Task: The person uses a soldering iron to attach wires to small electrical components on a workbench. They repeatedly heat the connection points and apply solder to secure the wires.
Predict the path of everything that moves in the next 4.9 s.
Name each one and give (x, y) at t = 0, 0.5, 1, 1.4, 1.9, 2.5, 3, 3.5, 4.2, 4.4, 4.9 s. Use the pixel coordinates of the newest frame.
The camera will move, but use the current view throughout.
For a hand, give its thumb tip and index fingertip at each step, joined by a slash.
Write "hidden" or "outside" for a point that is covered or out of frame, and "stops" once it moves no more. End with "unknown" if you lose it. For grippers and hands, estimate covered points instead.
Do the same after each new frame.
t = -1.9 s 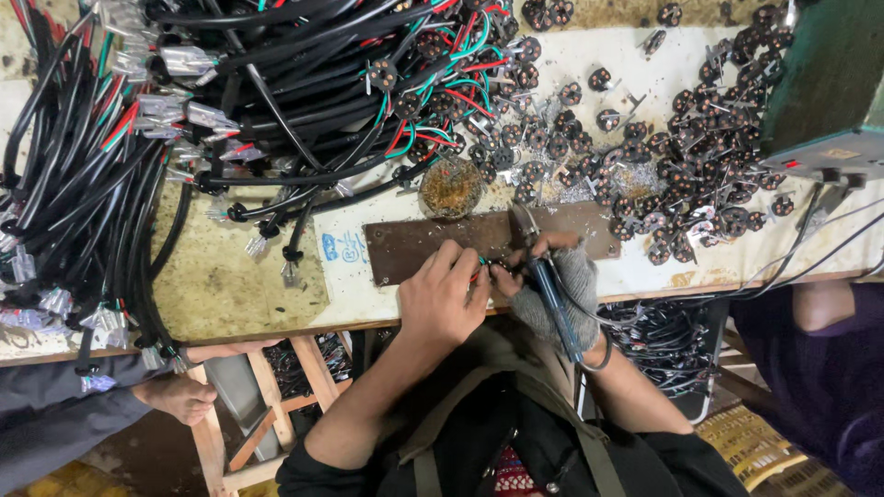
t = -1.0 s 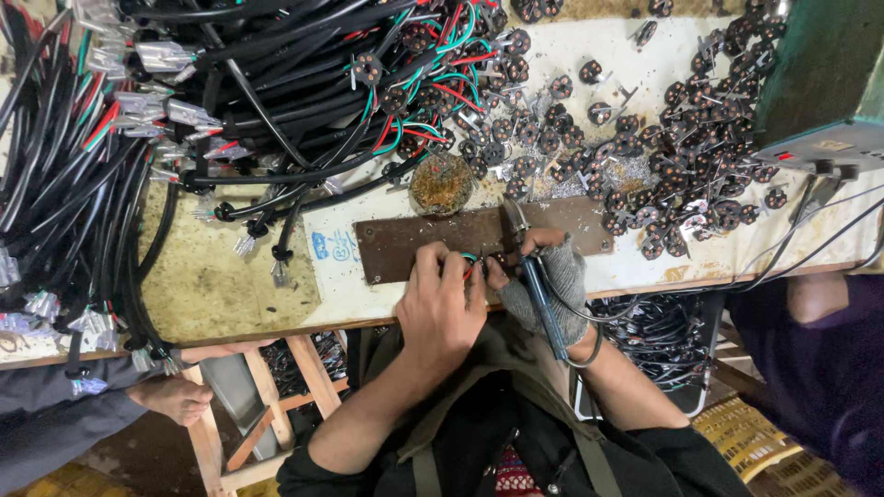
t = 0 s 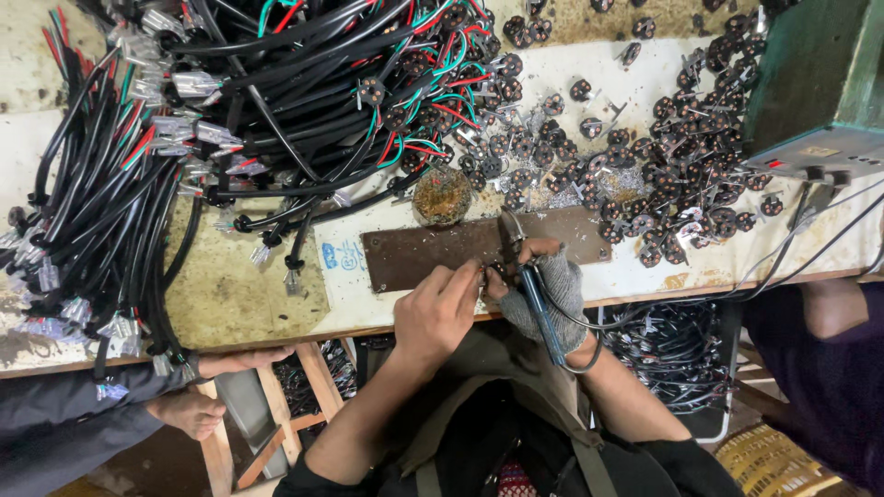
blue-handled soldering iron: (535, 293) (538, 293) (539, 293) (533, 287) (536, 288) (572, 281) (555, 284) (551, 286) (548, 293) (531, 302) (553, 322)
black cable with red and green wires: (478, 287) (405, 298) hidden hidden hidden hidden hidden hidden hidden hidden hidden
small round black connector: (486, 277) (447, 285) hidden hidden hidden hidden hidden hidden hidden hidden hidden
black cable with red and green wires: hidden hidden hidden (156, 270) (172, 329) (459, 324) (463, 290) (475, 279) (440, 263) (421, 245) (463, 295)
left hand: (476, 279)/(475, 260) (428, 302)/(416, 289) (208, 261)/(156, 270) (162, 290)/(150, 293) (111, 318)/(118, 308) (425, 368)/(416, 361) (474, 284)/(477, 274) (477, 278)/(473, 268) (453, 252)/(445, 252) (436, 235)/(428, 234) (487, 285)/(480, 281)
right hand: (493, 274)/(526, 252) (487, 273)/(527, 256) (489, 269)/(529, 253) (486, 263)/(526, 248) (499, 268)/(527, 253) (521, 267)/(565, 250) (507, 272)/(545, 252) (504, 271)/(541, 253) (499, 277)/(536, 259) (492, 287)/(522, 267) (523, 304)/(547, 286)

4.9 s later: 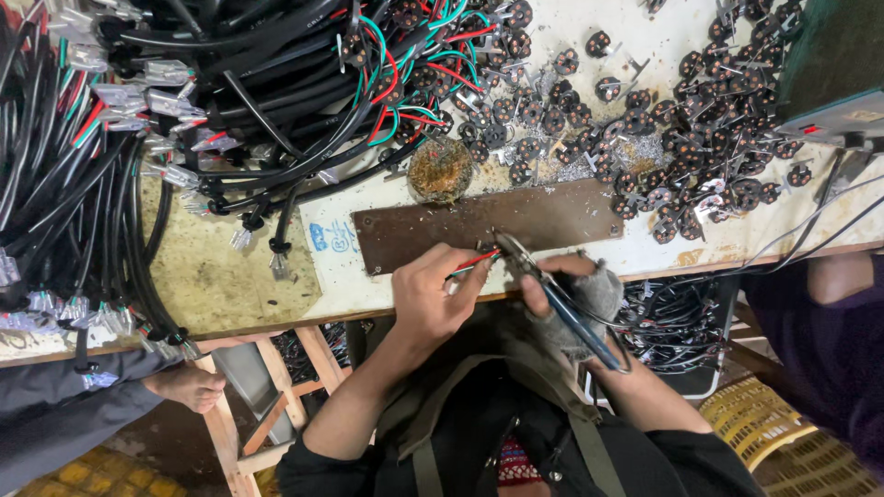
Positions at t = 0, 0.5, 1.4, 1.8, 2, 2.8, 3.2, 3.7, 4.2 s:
blue-handled soldering iron: (555, 297) (539, 318) (547, 320) (547, 320) (547, 321) (546, 316) (531, 298) (545, 271) (551, 272)
black cable with red and green wires: (459, 272) (458, 262) (462, 262) (462, 261) (463, 261) (460, 260) (463, 259) stops
right hand: (523, 277)/(550, 259) (529, 286)/(545, 290) (524, 290)/(538, 287) (530, 292)/(545, 288) (530, 294)/(542, 293) (532, 290)/(546, 287) (509, 289)/(527, 271) (491, 254)/(534, 242) (502, 254)/(543, 237)

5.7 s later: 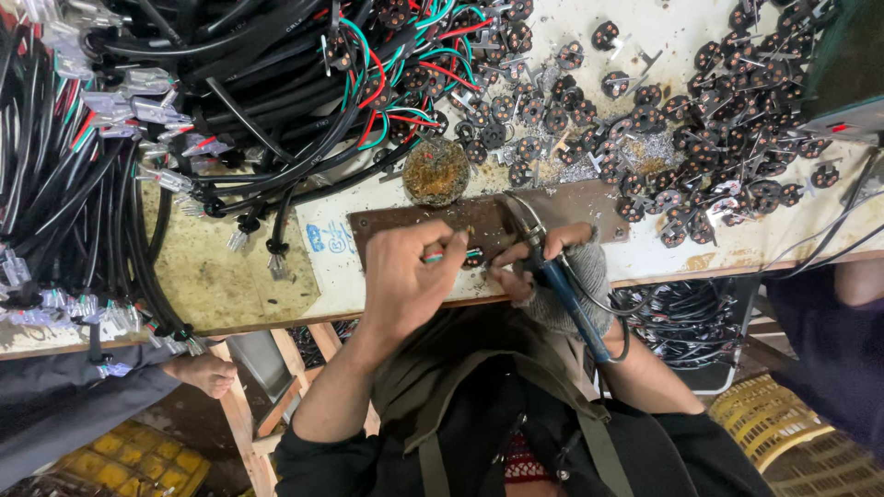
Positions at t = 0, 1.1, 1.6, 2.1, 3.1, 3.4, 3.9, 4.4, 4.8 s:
blue-handled soldering iron: (559, 282) (533, 287) (533, 290) (538, 286) (539, 294) (539, 322) stops
black cable with red and green wires: (437, 257) (441, 272) (357, 309) (456, 279) (458, 260) (454, 263) (459, 267) stops
left hand: (459, 233)/(453, 245) (452, 241)/(452, 253) (434, 216)/(428, 239) (475, 251)/(478, 264) (478, 257)/(458, 259) stops
right hand: (516, 274)/(547, 246) (477, 272)/(527, 251) (474, 269)/(528, 252) (495, 282)/(524, 254) (503, 278)/(538, 250) (524, 289)/(539, 293) (518, 292)/(531, 292) (522, 294)/(530, 295) (529, 289)/(534, 300)

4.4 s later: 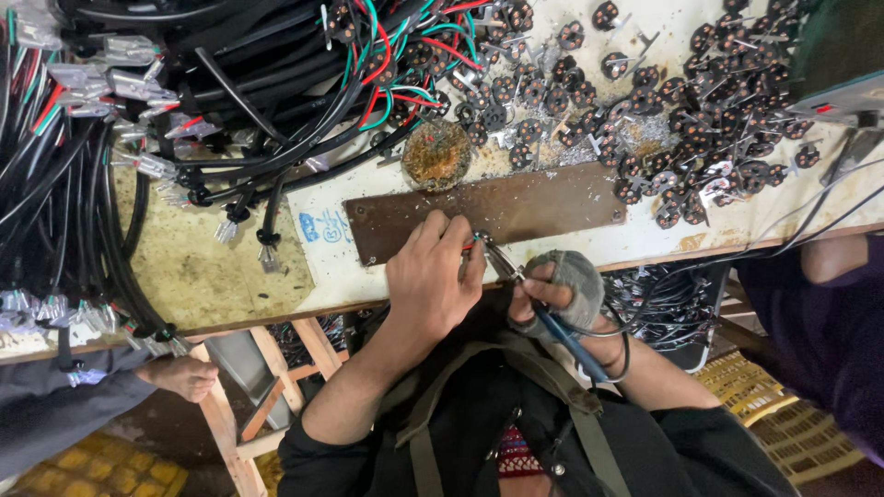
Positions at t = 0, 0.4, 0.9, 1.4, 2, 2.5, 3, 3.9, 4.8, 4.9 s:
blue-handled soldering iron: (541, 311) (543, 313) (563, 299) (566, 293) (571, 292) (730, 96) (623, 214) (543, 260) (596, 192) (596, 194)
right hand: (524, 281)/(533, 281) (530, 276)/(535, 286) (531, 279)/(545, 272) (534, 265)/(543, 278) (534, 267)/(553, 260) (706, 42)/(720, 42) (636, 150)/(636, 153) (549, 248)/(539, 221) (542, 166)/(596, 154) (544, 161)/(593, 150)

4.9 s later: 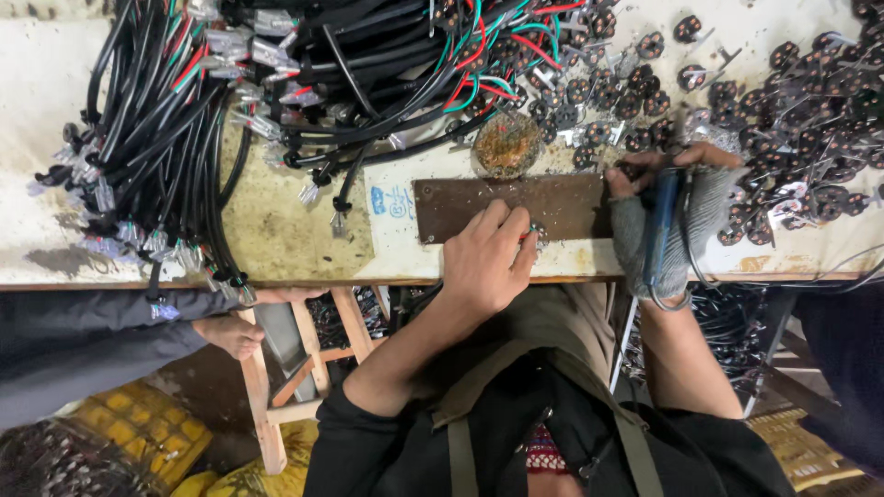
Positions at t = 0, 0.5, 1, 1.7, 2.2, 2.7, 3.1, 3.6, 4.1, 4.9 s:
blue-handled soldering iron: (664, 207) (635, 210) (606, 220) (647, 214) (637, 224) (640, 228) (629, 252) (632, 261) (657, 259) (667, 265)
small round black connector: hidden hidden hidden hidden hidden hidden (596, 201) (590, 210) (594, 213) (606, 230)
left hand: (536, 237)/(523, 233) (539, 241)/(525, 237) (538, 238)/(526, 232) (534, 233)/(522, 226) (534, 236)/(522, 227) (537, 237)/(526, 228) (542, 237)/(529, 233) (541, 249)/(529, 250) (535, 242)/(510, 233) (606, 229)/(600, 209)
right hand: (613, 170)/(667, 163) (620, 160)/(659, 161) (650, 174)/(606, 191) (611, 170)/(667, 163) (637, 178)/(660, 185) (640, 187)/(664, 194) (599, 209)/(639, 202) (589, 229)/(638, 222) (609, 222)/(661, 210) (611, 234)/(668, 221)

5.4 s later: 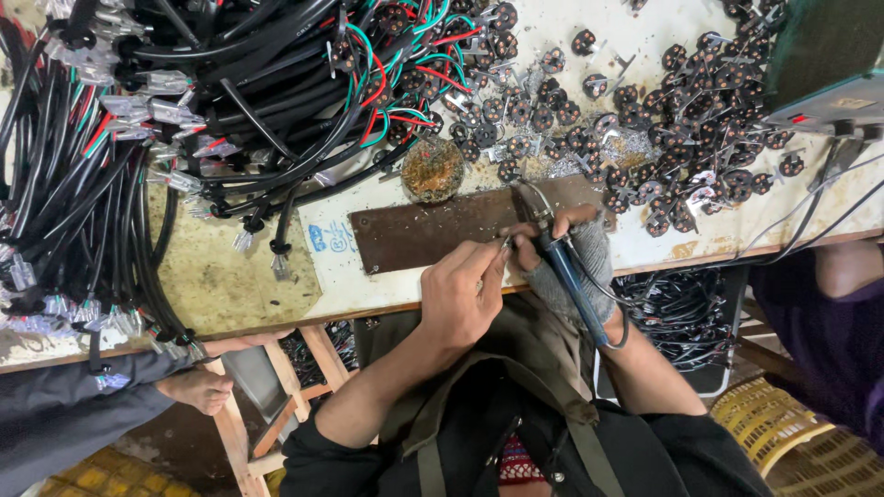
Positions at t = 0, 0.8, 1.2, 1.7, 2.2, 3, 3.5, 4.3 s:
blue-handled soldering iron: (562, 266) (581, 261) (558, 275) (546, 272) (557, 273) (556, 261) (564, 262) (553, 273)
small round black connector: (508, 243) (494, 243) (502, 240) (482, 235) stops
black cable with red and green wires: hidden hidden hidden (80, 257) (381, 274) (448, 278) (446, 282) (442, 247)
left hand: (505, 254)/(502, 250) (490, 247)/(487, 250) (381, 235)/(356, 223) (103, 298)/(81, 297) (389, 295)/(384, 286) (471, 263)/(469, 253) (475, 268)/(471, 255) (452, 241)/(445, 241)
right hand: (522, 245)/(556, 231) (522, 244)/(575, 223) (510, 250)/(555, 237) (504, 261)/(552, 236) (514, 262)/(542, 244) (501, 254)/(548, 228) (501, 255)/(552, 228) (499, 256)/(540, 233)

